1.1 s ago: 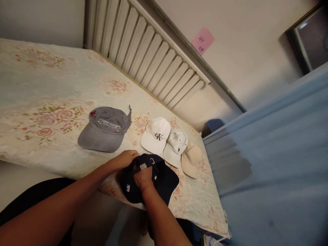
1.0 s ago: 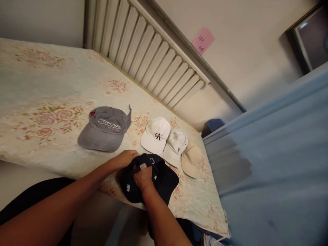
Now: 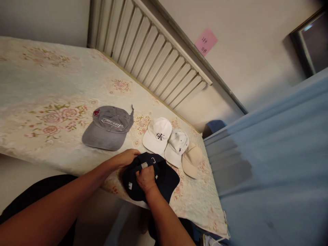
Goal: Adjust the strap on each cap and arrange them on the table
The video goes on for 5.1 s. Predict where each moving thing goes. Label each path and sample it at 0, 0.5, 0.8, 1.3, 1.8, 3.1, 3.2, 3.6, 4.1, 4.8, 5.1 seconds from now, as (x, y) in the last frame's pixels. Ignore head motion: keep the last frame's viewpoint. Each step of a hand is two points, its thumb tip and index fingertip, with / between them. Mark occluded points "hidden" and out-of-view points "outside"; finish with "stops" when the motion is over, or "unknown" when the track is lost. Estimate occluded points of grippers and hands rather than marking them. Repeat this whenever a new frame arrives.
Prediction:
right hand: (137, 167)/(138, 159) (138, 166)/(138, 159) (137, 168)/(137, 162) (134, 171)/(134, 167) (133, 168)/(134, 162) stops

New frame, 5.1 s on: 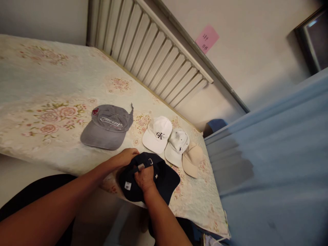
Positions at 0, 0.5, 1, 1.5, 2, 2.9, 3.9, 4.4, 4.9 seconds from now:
left hand: (139, 156)/(140, 158) (139, 157)/(140, 158) (135, 156)/(137, 158) (124, 159)/(125, 162) (125, 160)/(125, 162) (124, 161)/(126, 160) (125, 158)/(126, 158) stops
right hand: (135, 167)/(136, 161) (135, 167)/(136, 161) (134, 166)/(136, 159) (135, 165)/(136, 158) (135, 165)/(136, 157) (136, 165)/(135, 158) (134, 167)/(135, 157) (136, 178)/(136, 164) (138, 180)/(139, 166)

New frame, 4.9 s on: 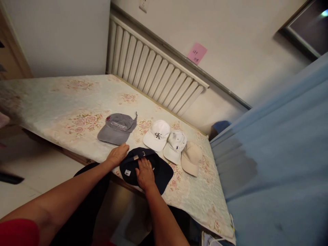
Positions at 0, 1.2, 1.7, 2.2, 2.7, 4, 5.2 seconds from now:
dark navy baseball cap: (146, 168) (149, 169) (148, 170) (148, 169) (149, 169) (134, 172) (157, 166)
left hand: (127, 151)/(128, 152) (126, 168)/(127, 165) (124, 167)/(124, 165) (128, 171)/(126, 167) (127, 173)/(127, 167) (140, 164)/(140, 166) (141, 178)/(148, 173)
right hand: (136, 169)/(138, 158) (138, 169)/(138, 159) (134, 168)/(134, 160) (143, 153)/(144, 155) (149, 155)/(149, 154) (151, 167)/(144, 170) (171, 172)/(167, 161)

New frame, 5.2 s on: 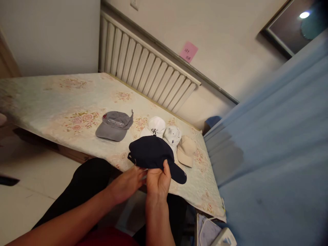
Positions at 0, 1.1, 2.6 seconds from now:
dark navy baseball cap: (155, 154) (146, 151) (141, 180)
left hand: (141, 165)/(147, 161) (140, 152)/(151, 149) (135, 156)/(145, 158)
right hand: (167, 159)/(164, 150) (162, 161)/(163, 152) (163, 173)/(154, 166)

